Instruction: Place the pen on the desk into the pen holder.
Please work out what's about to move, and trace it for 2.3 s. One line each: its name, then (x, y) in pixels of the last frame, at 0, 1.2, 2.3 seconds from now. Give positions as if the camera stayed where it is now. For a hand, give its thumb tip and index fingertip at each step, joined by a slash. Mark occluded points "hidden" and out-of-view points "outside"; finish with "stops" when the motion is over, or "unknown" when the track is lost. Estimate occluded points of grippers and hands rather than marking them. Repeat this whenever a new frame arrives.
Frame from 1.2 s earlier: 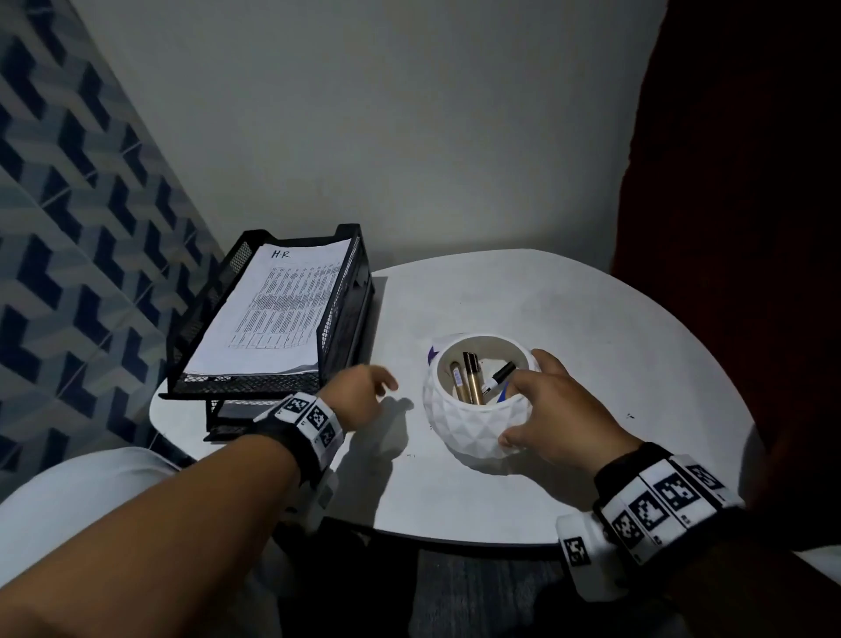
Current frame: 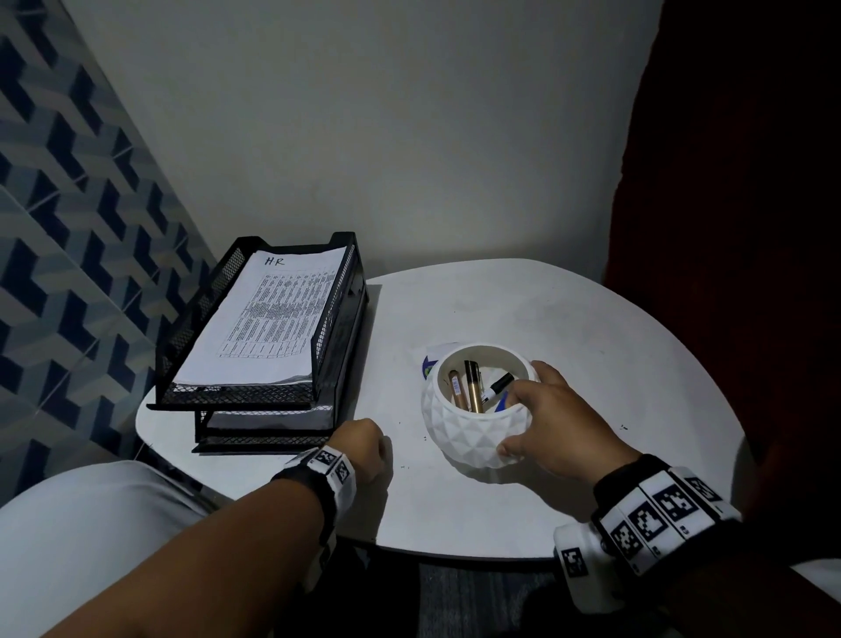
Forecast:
white faceted pen holder: (480, 405) (483, 401) (501, 382)
left hand: (381, 456)/(377, 464) (377, 457)/(381, 461) (485, 423)/(482, 394)
right hand: (496, 454)/(507, 417) (500, 450)/(509, 413) (511, 427)/(515, 393)

